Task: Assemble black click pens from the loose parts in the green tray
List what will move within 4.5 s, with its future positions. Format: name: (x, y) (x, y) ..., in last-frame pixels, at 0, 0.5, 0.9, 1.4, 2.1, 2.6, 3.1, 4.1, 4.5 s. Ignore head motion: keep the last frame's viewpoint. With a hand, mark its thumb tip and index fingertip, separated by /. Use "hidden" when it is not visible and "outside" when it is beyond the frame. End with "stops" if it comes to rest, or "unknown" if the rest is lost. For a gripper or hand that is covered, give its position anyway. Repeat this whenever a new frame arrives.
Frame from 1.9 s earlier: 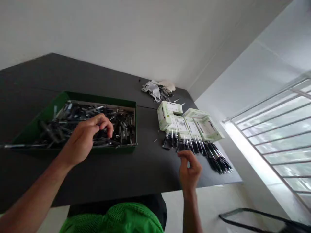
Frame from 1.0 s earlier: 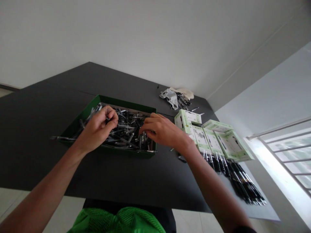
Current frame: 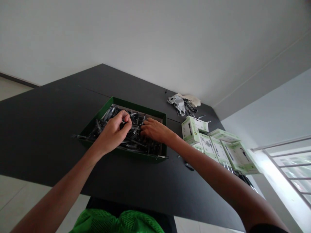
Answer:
black click pen barrel: (123, 123) (123, 125) (139, 125) (138, 122) (136, 121) (144, 128) (193, 168) (191, 150) (188, 152)
black ink refill: hidden (159, 103) (147, 103) (147, 101) (141, 103) (143, 111) (195, 161) hidden hidden
left hand: (131, 124)/(126, 124) (126, 113)/(126, 121) (141, 123)/(143, 128) (142, 123)/(144, 127) (142, 123)/(142, 129) (150, 127)/(147, 122) (196, 173)/(193, 173) (192, 155)/(189, 155) (205, 163)/(200, 154)
right hand: (144, 134)/(145, 136) (160, 108)/(159, 108) (144, 112)/(142, 114) (143, 112)/(142, 113) (141, 116)/(137, 104) (226, 117)/(218, 117) (195, 155)/(194, 162) (213, 160)/(208, 164) (201, 166)/(196, 168)

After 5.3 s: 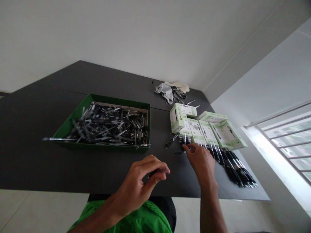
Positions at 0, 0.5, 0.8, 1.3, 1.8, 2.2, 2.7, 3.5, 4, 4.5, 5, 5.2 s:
black click pen barrel: (160, 171) (146, 178) (103, 155) (97, 110) (91, 107) (90, 107) (93, 107) (111, 118) (111, 118) (111, 116) (102, 111) (132, 131)
black click pen with clear end: hidden (179, 147) (166, 154) (163, 154) stops
black ink refill: hidden hidden hidden hidden hidden hidden (124, 114) (119, 97) (116, 100) (111, 109) (90, 97) (124, 122)
left hand: (168, 173)/(169, 177) (151, 181)/(156, 186) (107, 159)/(115, 155) (103, 110)/(110, 111) (95, 106)/(103, 109) (92, 106)/(101, 109) (97, 107)/(104, 110) (114, 118)/(118, 122) (114, 121)/(120, 122) (112, 121)/(119, 122) (103, 112)/(116, 111) (136, 136)/(144, 132)
right hand: (184, 145)/(186, 148) (177, 152)/(179, 153) (166, 158)/(168, 159) (136, 129)/(135, 130) (121, 128)/(121, 132) (120, 133)/(117, 134) (126, 119)/(125, 119) (112, 101)/(117, 101) (111, 105)/(110, 107) (113, 117)/(107, 104) (118, 124)/(118, 107) (133, 141)/(134, 126)

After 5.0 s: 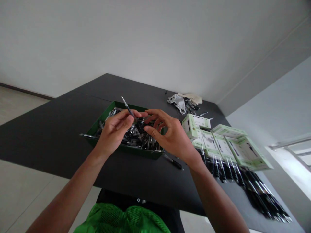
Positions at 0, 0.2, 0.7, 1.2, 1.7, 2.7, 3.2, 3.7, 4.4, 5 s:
black click pen barrel: (133, 116) (155, 134) (200, 157) (195, 153) hidden hidden hidden hidden hidden hidden
black ink refill: (126, 104) (149, 126) hidden hidden hidden hidden hidden hidden hidden hidden
black click pen barrel: hidden hidden hidden hidden (210, 162) (121, 130) (121, 116) (119, 116) (120, 116) (122, 117)
left hand: (134, 117)/(142, 116) (159, 138)/(166, 136) (177, 180)/(188, 159) (177, 186)/(193, 179) (183, 198)/(202, 196) (128, 133)/(132, 133) (124, 120)/(127, 118) (122, 118)/(125, 117) (124, 118)/(126, 117) (124, 119)/(127, 118)
right hand: (143, 127)/(143, 113) (155, 143)/(156, 130) (196, 156)/(198, 156) (191, 151)/(196, 147) (203, 159)/(206, 161) (148, 134)/(142, 128) (143, 135)/(140, 138) (143, 136)/(143, 138) (146, 132)/(141, 130) (141, 138)/(144, 141)

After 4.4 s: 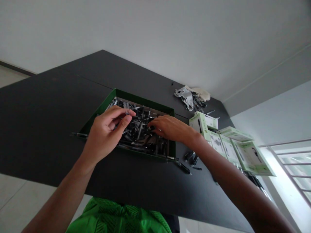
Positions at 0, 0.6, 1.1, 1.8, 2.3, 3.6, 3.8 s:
black click pen barrel: (127, 113) (129, 114) (127, 112) (139, 120) (141, 122) (197, 190) (203, 188)
black ink refill: hidden hidden (159, 125) (153, 95) (148, 107) (194, 175) (203, 175)
left hand: (133, 116)/(135, 115) (133, 117)/(136, 116) (133, 116)/(135, 115) (143, 125)/(148, 124) (145, 127)/(148, 126) (202, 198)/(201, 194) (212, 198)/(209, 193)
right hand: (153, 131)/(148, 128) (147, 138)/(149, 141) (156, 128)/(154, 128) (143, 104)/(145, 105) (147, 117)/(137, 105) (198, 200)/(197, 193) (200, 201)/(200, 197)

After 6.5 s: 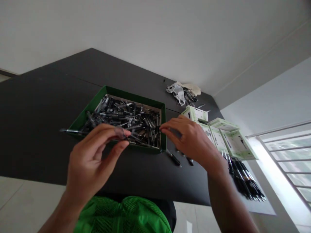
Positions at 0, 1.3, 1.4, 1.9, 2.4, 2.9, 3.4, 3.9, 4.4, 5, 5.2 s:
black click pen barrel: (121, 133) (116, 113) (120, 116) (153, 135) (175, 156) (189, 170) (201, 172) (195, 159) hidden hidden hidden
black ink refill: hidden (142, 130) (144, 127) (198, 120) (229, 143) (190, 156) hidden hidden hidden hidden hidden
black click pen barrel: hidden hidden hidden hidden hidden hidden hidden hidden (221, 168) (203, 169) (192, 176)
left hand: (125, 140)/(126, 138) (119, 116)/(120, 114) (123, 120)/(124, 117) (157, 140)/(161, 133) (177, 160)/(182, 155) (198, 179)/(197, 178) (211, 184)/(200, 162) (195, 178)/(192, 161) (193, 178)/(193, 163) (198, 181)/(203, 166) (194, 183)/(205, 179)
right hand: (161, 130)/(158, 130) (142, 128)/(140, 129) (147, 121)/(145, 121) (205, 113)/(203, 114) (248, 134)/(235, 134) (188, 183)/(185, 178) (203, 176)/(198, 172) (198, 157)/(195, 156) (217, 163)/(216, 160) (207, 171)/(200, 166) (186, 184)/(183, 186)

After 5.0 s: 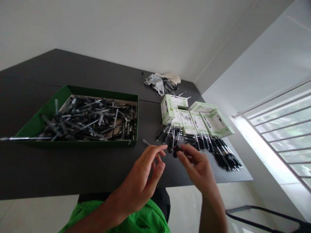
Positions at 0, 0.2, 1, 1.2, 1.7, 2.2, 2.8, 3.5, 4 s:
black click pen barrel: (176, 151) (153, 159) (80, 109) (80, 108) (77, 108) (77, 107) (72, 106) (66, 105) (61, 104)
left hand: (163, 163)/(168, 147) (152, 165)/(162, 159) (80, 111)/(86, 110) (79, 110)/(85, 109) (78, 110)/(83, 109) (80, 112)/(84, 109) (77, 111)/(81, 108) (73, 109)/(78, 106) (70, 107)/(75, 106)
right hand: (177, 152)/(174, 149) (147, 168)/(147, 171) (120, 122)/(122, 123) (123, 121)/(124, 122) (124, 123)/(125, 120) (118, 120)/(115, 118) (110, 134)/(111, 127) (104, 120)/(91, 123) (101, 125)/(100, 128)

